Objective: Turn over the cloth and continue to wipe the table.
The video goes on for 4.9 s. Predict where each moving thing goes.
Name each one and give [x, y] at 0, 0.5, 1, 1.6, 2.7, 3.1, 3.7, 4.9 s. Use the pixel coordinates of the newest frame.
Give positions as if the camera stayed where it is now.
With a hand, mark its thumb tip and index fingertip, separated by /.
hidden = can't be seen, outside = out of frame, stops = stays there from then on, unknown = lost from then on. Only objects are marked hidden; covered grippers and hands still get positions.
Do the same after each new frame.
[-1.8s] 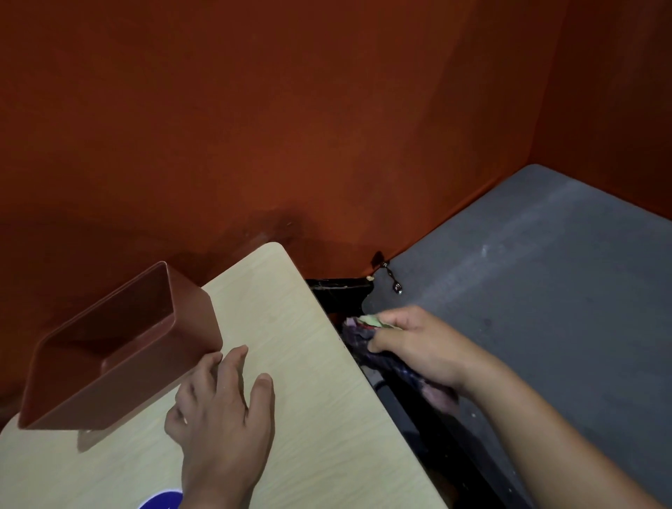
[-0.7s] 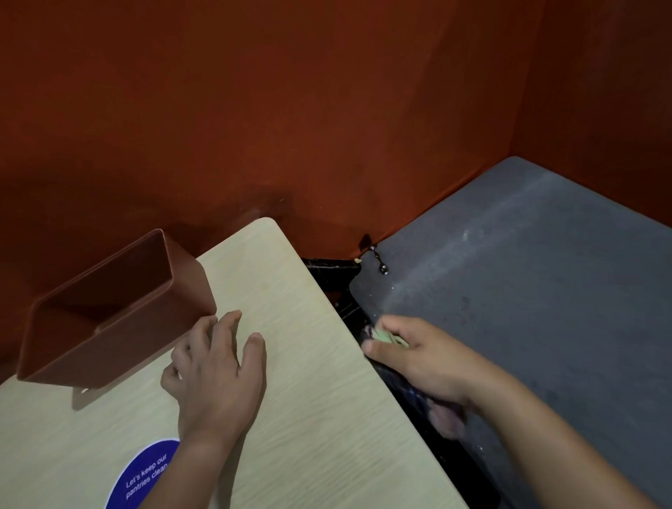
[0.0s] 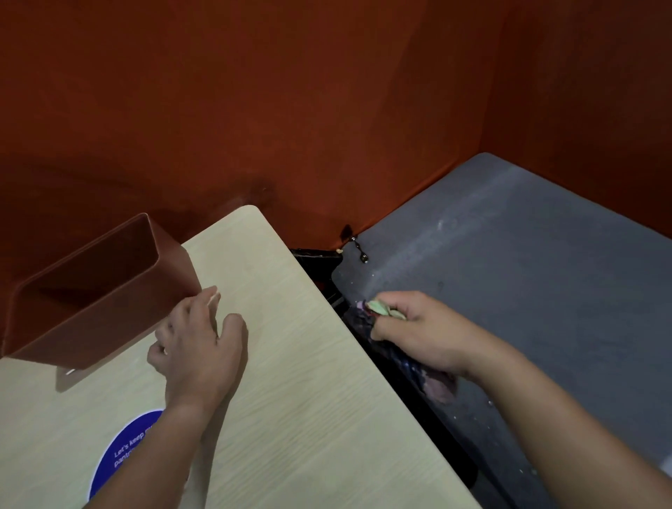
multicolored cleaning cloth: [397, 352] [413, 389] [428, 407] [496, 464] outside outside outside outside
left hand: [231, 317]/[219, 293] [327, 385]/[320, 341] [334, 392]/[323, 345] [334, 395]/[322, 348] outside/[300, 468] outside/[207, 504] outside outside
right hand: [369, 327]/[383, 335] [396, 371]/[401, 373] [409, 383]/[413, 386] [473, 444]/[444, 442] outside outside outside outside

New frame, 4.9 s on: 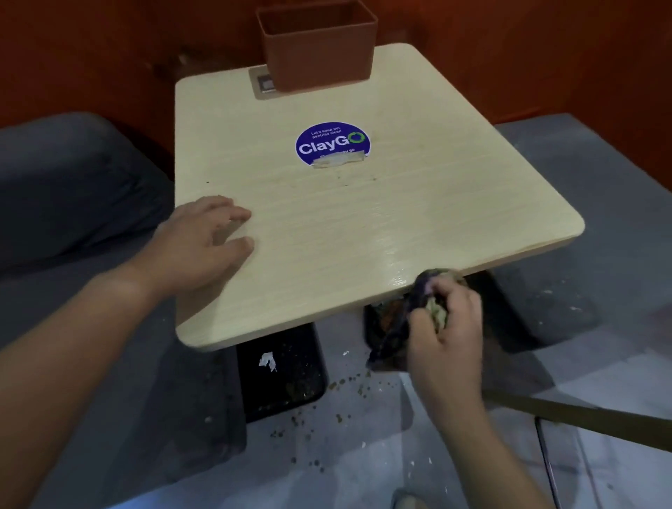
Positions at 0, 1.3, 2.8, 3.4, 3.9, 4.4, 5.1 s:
multicolored cleaning cloth: [417, 312] [450, 255] [141, 337] [157, 377] [135, 247] [165, 180] [169, 134]
left hand: [252, 236]/[250, 213] [241, 231]/[253, 212] [107, 321]/[113, 311] [102, 395]/[106, 367] [140, 295]/[148, 296] [209, 266]/[214, 280] [183, 217]/[196, 234]
right hand: [420, 309]/[419, 288] [465, 292]/[461, 246] [148, 385]/[149, 321] [150, 363]/[145, 372] [124, 252]/[121, 268] [150, 190]/[151, 194] [156, 142]/[158, 141]

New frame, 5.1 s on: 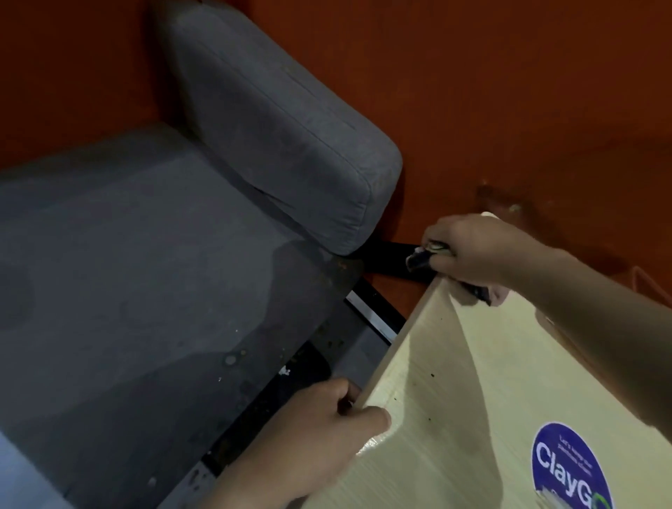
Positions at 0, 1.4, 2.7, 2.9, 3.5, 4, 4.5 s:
multicolored cleaning cloth: [446, 265] [372, 394] outside outside outside outside outside
left hand: [390, 410]/[371, 416] [329, 309]/[351, 343] outside outside outside outside outside
right hand: [429, 259]/[428, 254] [411, 430]/[392, 379] outside outside outside outside outside

